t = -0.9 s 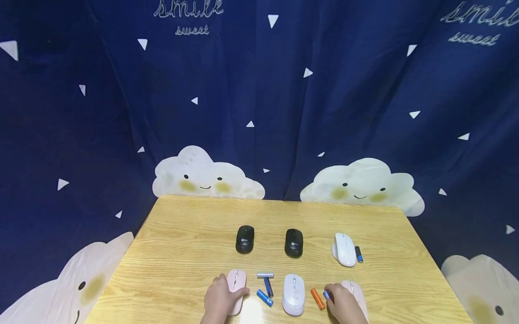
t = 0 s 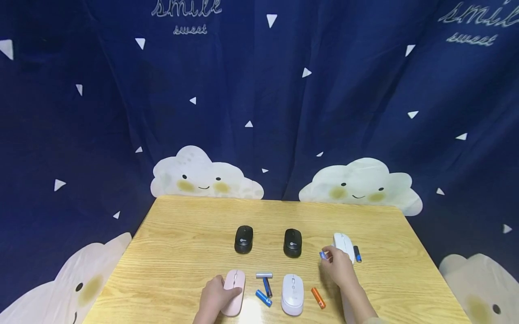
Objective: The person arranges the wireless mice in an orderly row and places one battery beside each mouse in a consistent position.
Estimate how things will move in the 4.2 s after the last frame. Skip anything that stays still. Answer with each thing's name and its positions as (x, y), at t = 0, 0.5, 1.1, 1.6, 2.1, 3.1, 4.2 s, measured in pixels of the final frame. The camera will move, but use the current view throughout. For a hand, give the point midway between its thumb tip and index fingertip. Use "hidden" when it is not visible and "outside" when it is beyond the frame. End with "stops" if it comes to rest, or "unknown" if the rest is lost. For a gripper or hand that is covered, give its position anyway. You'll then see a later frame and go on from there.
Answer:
light periwinkle battery: (323, 256) (315, 234) (309, 237) (307, 240) stops
right hand: (325, 255) (317, 234) (313, 235) (312, 239) (312, 239) (312, 237) (315, 278)

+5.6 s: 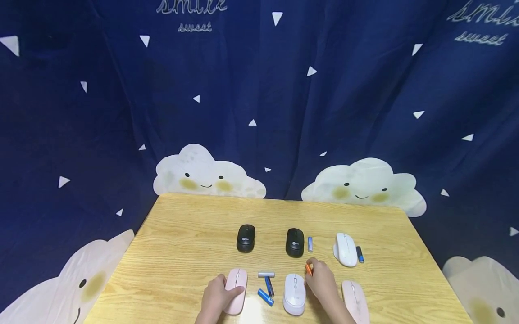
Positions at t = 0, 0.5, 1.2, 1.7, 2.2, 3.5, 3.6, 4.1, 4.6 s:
orange battery: (309, 269) (284, 239) (270, 234) (264, 237) (263, 238) (262, 239) (262, 239) (258, 240) (258, 240)
right hand: (311, 268) (286, 239) (272, 234) (266, 235) (266, 237) (265, 235) (266, 234) (266, 236) (260, 261)

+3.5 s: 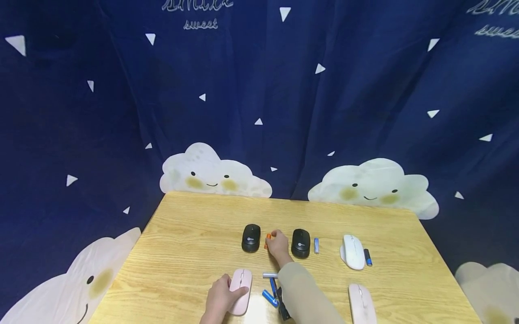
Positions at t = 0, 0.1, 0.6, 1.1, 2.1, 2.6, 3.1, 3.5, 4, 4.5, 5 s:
pale silver battery: (270, 275) (270, 275) (270, 275) (270, 275) (271, 260) (272, 253) (318, 239) (356, 255) (381, 288) (379, 302) (377, 302)
right hand: (271, 235) (271, 234) (271, 237) (265, 262) (265, 276) (272, 251) (317, 236) (357, 253) (382, 286) (380, 301) (380, 302)

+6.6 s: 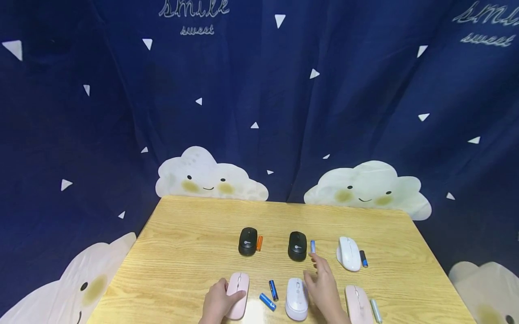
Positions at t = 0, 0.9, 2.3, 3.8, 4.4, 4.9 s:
dark blue battery: (273, 290) (272, 284) (282, 273) (315, 298) stops
right hand: (310, 262) (272, 277) (282, 268) (314, 292) stops

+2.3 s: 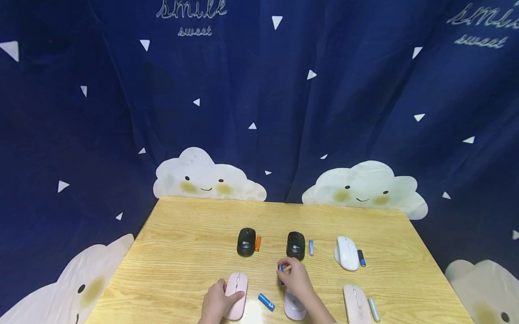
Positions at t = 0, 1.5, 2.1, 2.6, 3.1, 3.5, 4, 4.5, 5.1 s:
dark blue battery: (281, 273) (313, 297) stops
right hand: (280, 268) (313, 292) (312, 293) (312, 292) (314, 274) (288, 275) (262, 293) (258, 303) (258, 299)

